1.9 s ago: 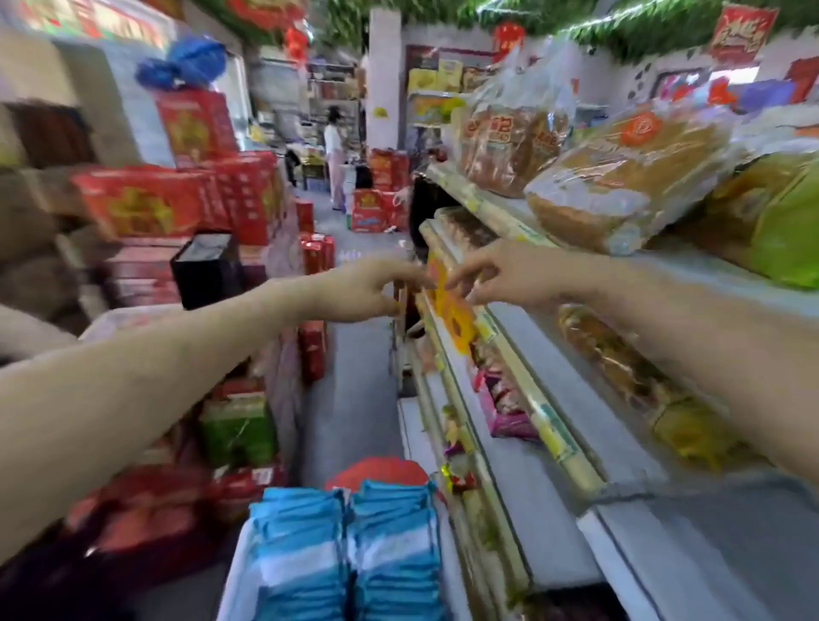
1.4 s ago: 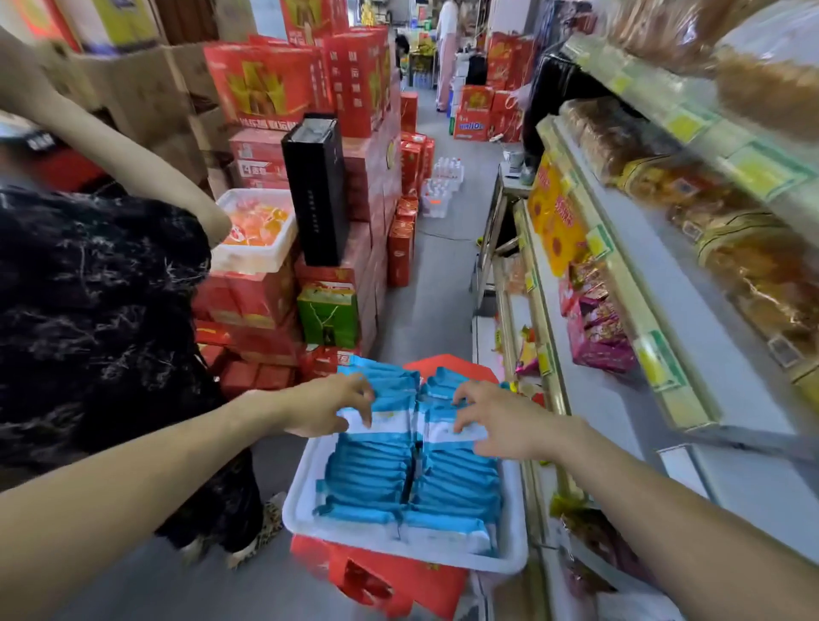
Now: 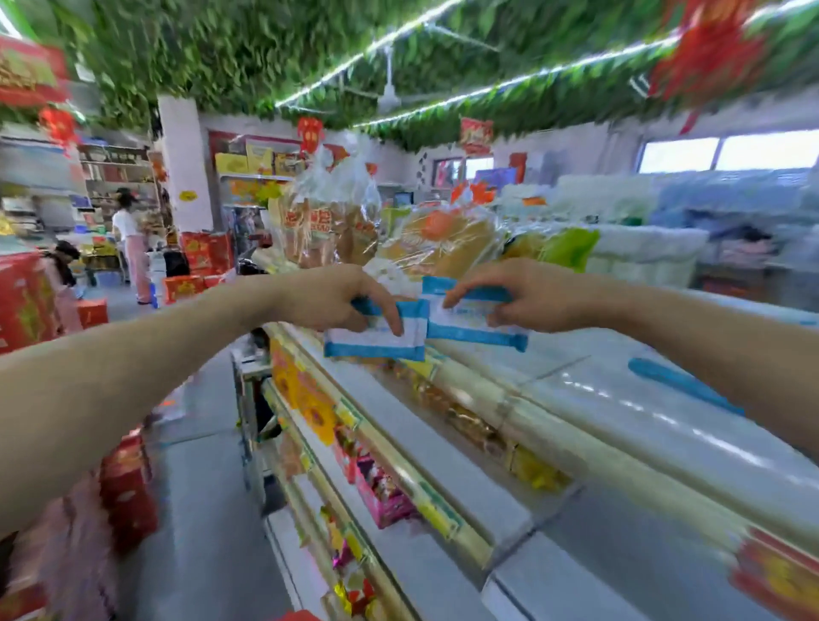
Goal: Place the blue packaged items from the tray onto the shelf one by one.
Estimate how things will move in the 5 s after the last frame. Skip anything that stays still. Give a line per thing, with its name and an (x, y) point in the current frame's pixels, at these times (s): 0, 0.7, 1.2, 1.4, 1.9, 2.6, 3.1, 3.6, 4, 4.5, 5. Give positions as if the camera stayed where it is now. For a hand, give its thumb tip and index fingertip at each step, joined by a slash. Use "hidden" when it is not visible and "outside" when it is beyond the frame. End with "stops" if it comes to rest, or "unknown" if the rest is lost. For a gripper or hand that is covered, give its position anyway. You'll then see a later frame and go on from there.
blue and white wipes packet: (375, 333) (603, 315) (684, 375) (697, 385) (691, 390) stops
blue and white wipes packet: (475, 316) (703, 375) hidden hidden hidden hidden hidden hidden hidden hidden hidden
blue and white wipes packet: hidden hidden hidden hidden hidden outside outside outside (393, 307) (699, 306) (731, 308)
blue and white wipes packet: hidden hidden hidden hidden hidden outside outside (301, 578) (502, 292) outside outside
left hand: (365, 321)/(399, 330) (592, 304)/(635, 314) (668, 355)/(721, 372) (680, 364)/(733, 381) (538, 334)/(570, 319) outside outside outside/(223, 614) (405, 302)/(443, 286) (704, 296)/(766, 289) (737, 294)/(799, 293)
right hand: (493, 320)/(451, 305) (719, 376)/(671, 355) outside/(800, 325) outside (588, 300)/(600, 319) outside outside (323, 560)/(278, 581) (516, 293)/(475, 276) outside outside

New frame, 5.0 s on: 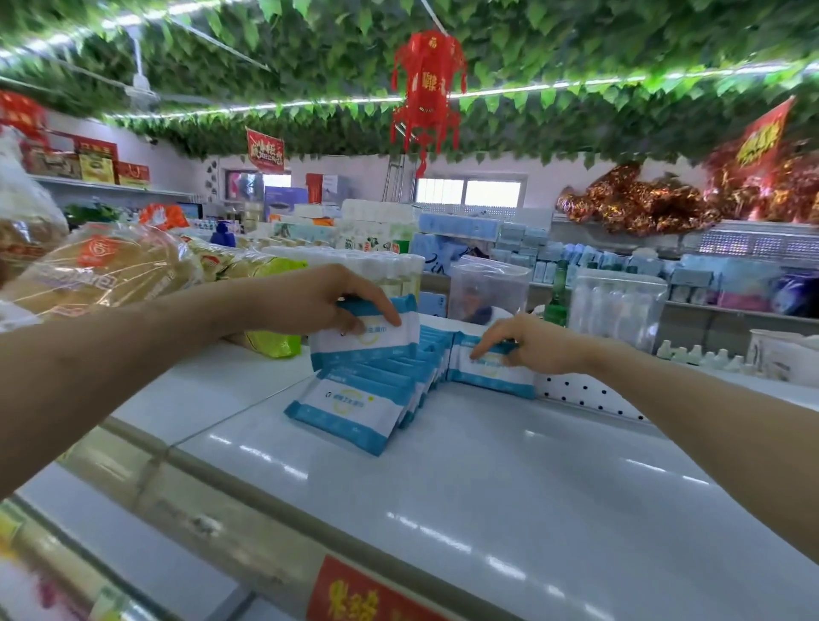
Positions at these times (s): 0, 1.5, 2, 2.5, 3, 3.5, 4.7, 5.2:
blue and white wipes packet: outside outside outside outside outside outside (423, 319) (489, 371)
blue and white wipes packet: outside outside outside outside outside outside (483, 374) hidden
left hand: (367, 322)/(400, 319) (176, 345)/(202, 335) outside unknown
right hand: (505, 364)/(472, 361) (248, 349)/(199, 346) outside outside outside (29, 387)/outside (500, 377)/(476, 356) (583, 362)/(563, 340)

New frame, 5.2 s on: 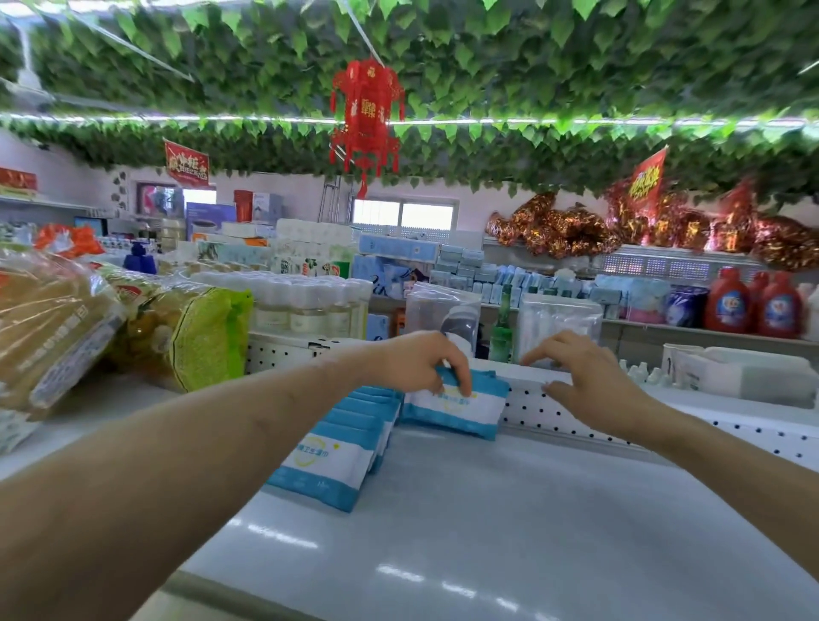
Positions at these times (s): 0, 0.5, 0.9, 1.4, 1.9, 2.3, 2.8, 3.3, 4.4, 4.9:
blue and white wipes packet: hidden hidden hidden hidden hidden hidden outside (121, 405) (458, 406) (453, 416)
blue and white wipes packet: hidden hidden hidden hidden hidden hidden outside (431, 376) hidden hidden
left hand: (438, 386)/(464, 391) (381, 384)/(412, 380) outside unknown
right hand: (542, 387)/(524, 367) (461, 376)/(439, 357) (61, 461)/(24, 444) outside outside unknown

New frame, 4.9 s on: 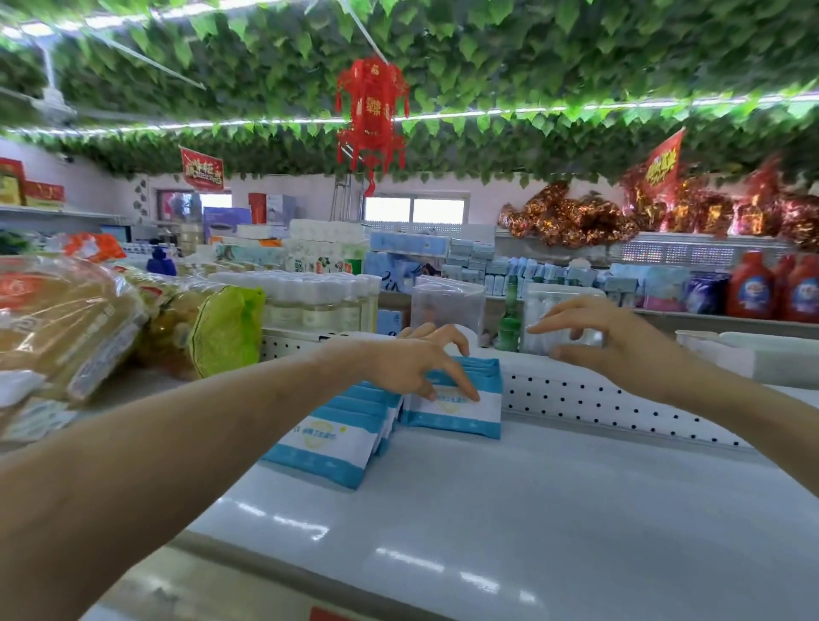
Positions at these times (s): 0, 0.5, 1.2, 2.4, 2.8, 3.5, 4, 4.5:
blue and white wipes packet: (452, 402) hidden hidden (414, 427) hidden hidden hidden hidden
blue and white wipes packet: hidden hidden hidden outside (316, 378) (441, 376) (445, 414) (440, 415)
blue and white wipes packet: outside outside outside (244, 352) (451, 408) (442, 422) hidden hidden
left hand: (435, 399)/(475, 396) outside/(9, 473) unknown
right hand: (550, 355)/(530, 335) (28, 501)/outside outside (273, 352)/(229, 316) (467, 398)/(434, 376) (520, 370)/(495, 343) (566, 356)/(540, 323) (196, 405)/(146, 387)

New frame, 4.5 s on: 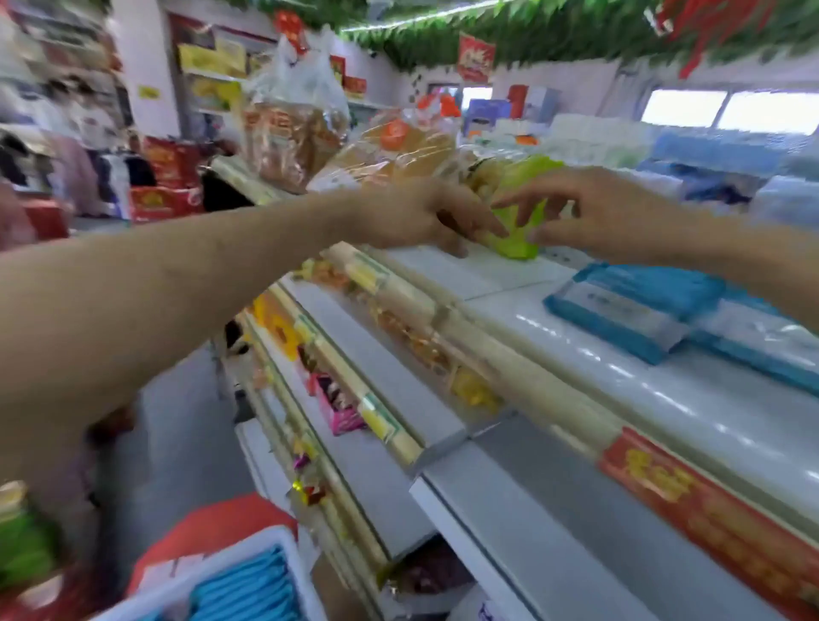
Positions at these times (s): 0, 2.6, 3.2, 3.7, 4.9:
blue and white wipes packet: hidden (646, 187) (791, 350) (786, 350) hidden
left hand: (460, 255)/(500, 237) (642, 188)/(681, 167) (790, 324)/outside (760, 262)/outside (217, 383)/(257, 367)
right hand: (527, 240)/(495, 215) outside outside outside (312, 384)/(267, 381)

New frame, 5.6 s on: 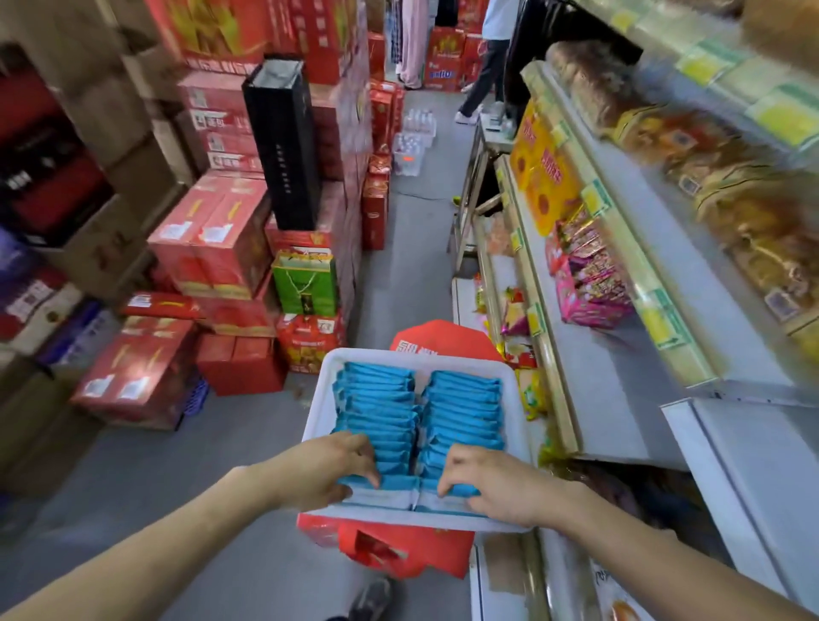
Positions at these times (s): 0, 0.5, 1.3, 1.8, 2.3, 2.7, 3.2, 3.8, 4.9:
blue and white wipes packet: (379, 493) (380, 490) (386, 431) (611, 168) outside outside hidden hidden hidden
blue and white wipes packet: (450, 498) (452, 496) (555, 248) outside hidden hidden hidden hidden hidden
left hand: (349, 492)/(377, 483) (357, 484)/(389, 491) (356, 499)/(398, 513) (577, 150)/(680, 128) outside unknown
right hand: (470, 499)/(443, 495) (478, 487)/(437, 487) (563, 257)/(540, 221) outside unknown

